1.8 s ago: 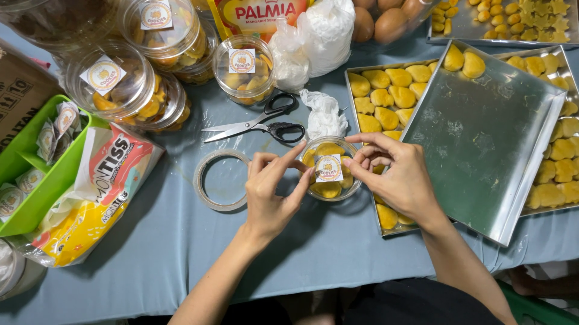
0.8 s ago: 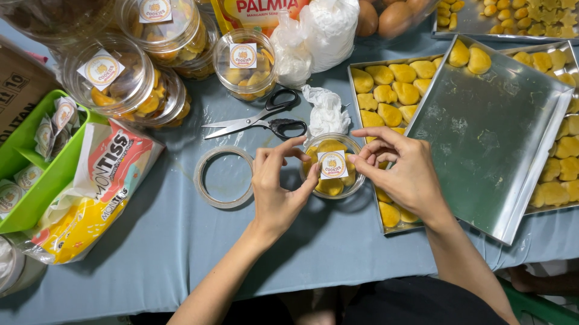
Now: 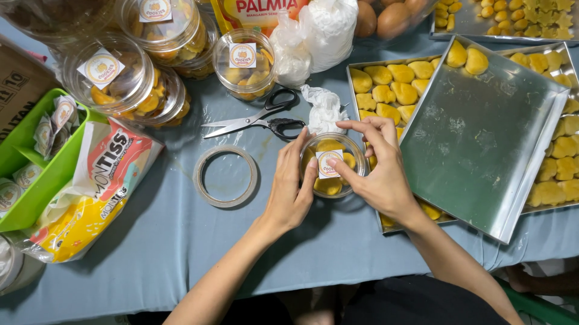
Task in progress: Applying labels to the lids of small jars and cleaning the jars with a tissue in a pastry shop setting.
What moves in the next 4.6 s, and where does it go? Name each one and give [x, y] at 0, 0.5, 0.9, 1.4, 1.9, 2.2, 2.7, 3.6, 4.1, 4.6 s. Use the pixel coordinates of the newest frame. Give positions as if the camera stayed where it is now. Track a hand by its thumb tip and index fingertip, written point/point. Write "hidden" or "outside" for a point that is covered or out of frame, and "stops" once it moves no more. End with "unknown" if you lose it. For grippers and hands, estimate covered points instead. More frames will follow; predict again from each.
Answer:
square white logo label: [329, 163] [330, 164] [330, 164] [332, 164] [332, 166] [332, 166] [331, 164] [334, 176] stops
crumpled white tissue: [326, 109] [326, 109] [326, 109] [326, 109] [326, 109] [326, 109] [326, 109] [326, 109] [348, 151] [347, 150]
left hand: [313, 163]/[305, 129] [305, 163]/[303, 129] [301, 166]/[301, 130] [303, 167]/[303, 130] [307, 164]/[305, 130] [302, 165]/[304, 130] [306, 170]/[304, 130] [314, 186]/[328, 151] [341, 196]/[337, 173] [336, 197]/[334, 175]
right hand: [331, 161]/[340, 123] [353, 156]/[360, 111] [326, 162]/[336, 118] [314, 167]/[323, 122] [350, 162]/[350, 119] [342, 163]/[343, 123] [312, 168]/[318, 125] [361, 126]/[311, 127] [350, 157]/[344, 141] [349, 155]/[342, 150]

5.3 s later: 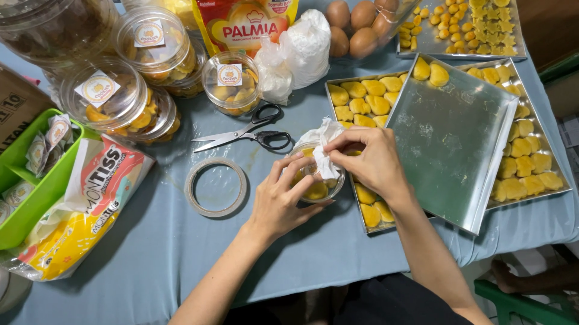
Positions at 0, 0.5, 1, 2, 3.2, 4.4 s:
small clear jar filled with yellow cookies: [317, 174] [314, 174] [314, 175] [316, 175] [316, 180] [315, 193]
square white logo label: [318, 176] [318, 176] [318, 176] [318, 176] [318, 176] [316, 190]
crumpled white tissue: [326, 147] [331, 168] [328, 167] [326, 151] [342, 164] [341, 149]
left hand: [324, 201]/[318, 181] [323, 201]/[319, 180] [322, 202]/[316, 181] [325, 200]/[315, 182] [340, 224]/[316, 172] [333, 226]/[307, 191]
right hand: [329, 155]/[325, 150] [339, 178]/[337, 175] [339, 179]/[336, 176] [330, 159]/[328, 154] [359, 162]/[347, 154] [355, 149]/[353, 141]

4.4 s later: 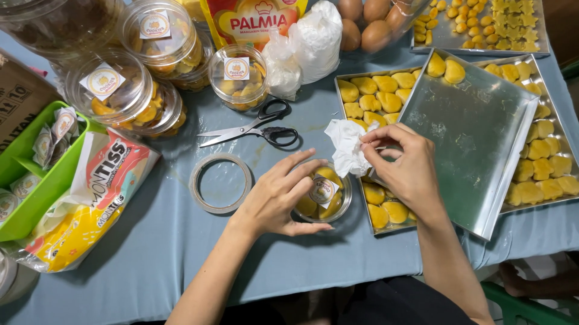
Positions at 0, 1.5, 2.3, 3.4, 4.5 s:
small clear jar filled with yellow cookies: [321, 192] [313, 170] stops
square white logo label: [323, 190] [313, 166] stops
crumpled white tissue: [349, 147] [330, 175] [332, 168] [333, 162] [323, 193]
left hand: [339, 227]/[313, 190] [335, 201]/[315, 168] [335, 193]/[311, 170] [334, 194]/[315, 163] [320, 200]/[304, 161]
right hand: [364, 148]/[362, 139] [332, 183]/[337, 180] [336, 169]/[337, 166] [332, 169]/[334, 171] [318, 194]/[324, 194]

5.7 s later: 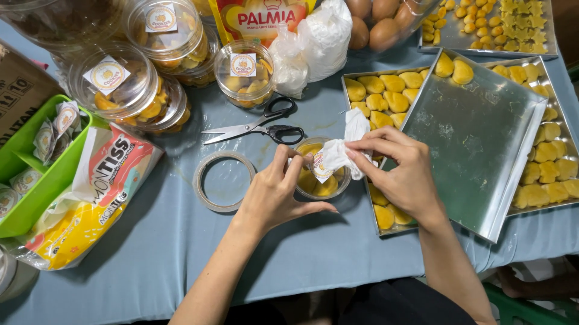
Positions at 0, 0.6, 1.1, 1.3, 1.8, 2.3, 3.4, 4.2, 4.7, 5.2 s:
small clear jar filled with yellow cookies: [321, 169] [321, 170] [320, 169] [321, 173] [320, 183] [251, 116] [239, 47] stops
square white logo label: [322, 167] [322, 167] [322, 167] [321, 171] [321, 181] [249, 108] [237, 36] stops
crumpled white tissue: [346, 149] [333, 152] [315, 114] stops
left hand: [335, 206]/[308, 159] [331, 204]/[310, 159] [327, 203]/[332, 152] [332, 205]/[317, 144] [323, 214]/[329, 154] [289, 130]/[235, 114] [281, 109]/[245, 65] outside outside outside
right hand: [351, 153]/[348, 147] [338, 154]/[336, 144] [350, 128]/[345, 117] [354, 133]/[343, 124] [343, 173]/[320, 130] [338, 163]/[319, 133] [320, 160]/[312, 147] [321, 158]/[320, 148] stops

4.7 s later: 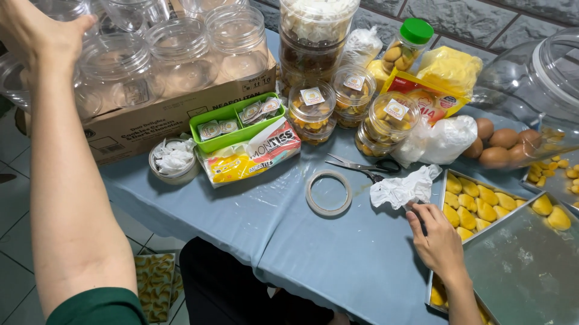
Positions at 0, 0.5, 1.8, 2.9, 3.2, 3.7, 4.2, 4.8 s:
empty clear plastic jar: [59, 11] [52, 18] [413, 224] [378, 177] [388, 190] [409, 211] [410, 210] [406, 211]
clear round plastic lid: hidden [55, 7] [431, 229] [401, 236] [402, 227] stops
yellow heart-shaped cookie: [559, 218] [559, 218] [559, 218] [559, 218] [559, 218] [559, 218] [560, 211] [427, 220]
left hand: [92, 13]/outside [120, 28]/outside [403, 230]/[420, 196] [352, 154]/[382, 146] [362, 169]/[394, 160] [394, 198]/[422, 188] [399, 198]/[427, 188] [380, 190]/[416, 190]
right hand: [409, 214]/[410, 208] [408, 214]/[410, 208] [396, 245]/[440, 205] [368, 261]/[408, 241] [393, 239]/[414, 224] [542, 222]/[558, 213] [527, 209]/[550, 213] [428, 234]/[434, 209]

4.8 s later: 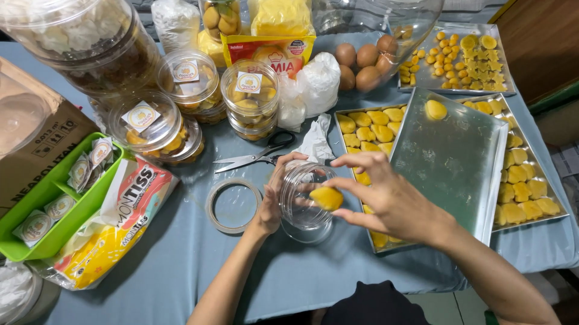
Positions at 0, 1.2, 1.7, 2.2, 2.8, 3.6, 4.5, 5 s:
crumpled white tissue: [315, 142] [315, 142] [315, 142] [314, 139] [275, 171] [286, 203] [308, 174] [267, 176]
empty clear plastic jar: [306, 195] [305, 193] [280, 177] [263, 164] [277, 171] [289, 192] [253, 166] [284, 181]
yellow heart-shaped cookie: [327, 198] [306, 203] [415, 193] [410, 192] stops
left hand: [266, 194]/[308, 162] [277, 201]/[308, 162] [239, 169]/[276, 144] [222, 167]/[243, 134] [241, 166]/[267, 133] [295, 214]/[287, 161] [216, 182]/[231, 134] [263, 190]/[271, 145]
right hand: [336, 206]/[330, 179] [305, 215]/[313, 200] [421, 193]/[427, 200] [300, 169]/[299, 136] [288, 189]/[282, 195] [280, 206]/[280, 195] [314, 167]/[312, 163] [298, 208]/[274, 200]

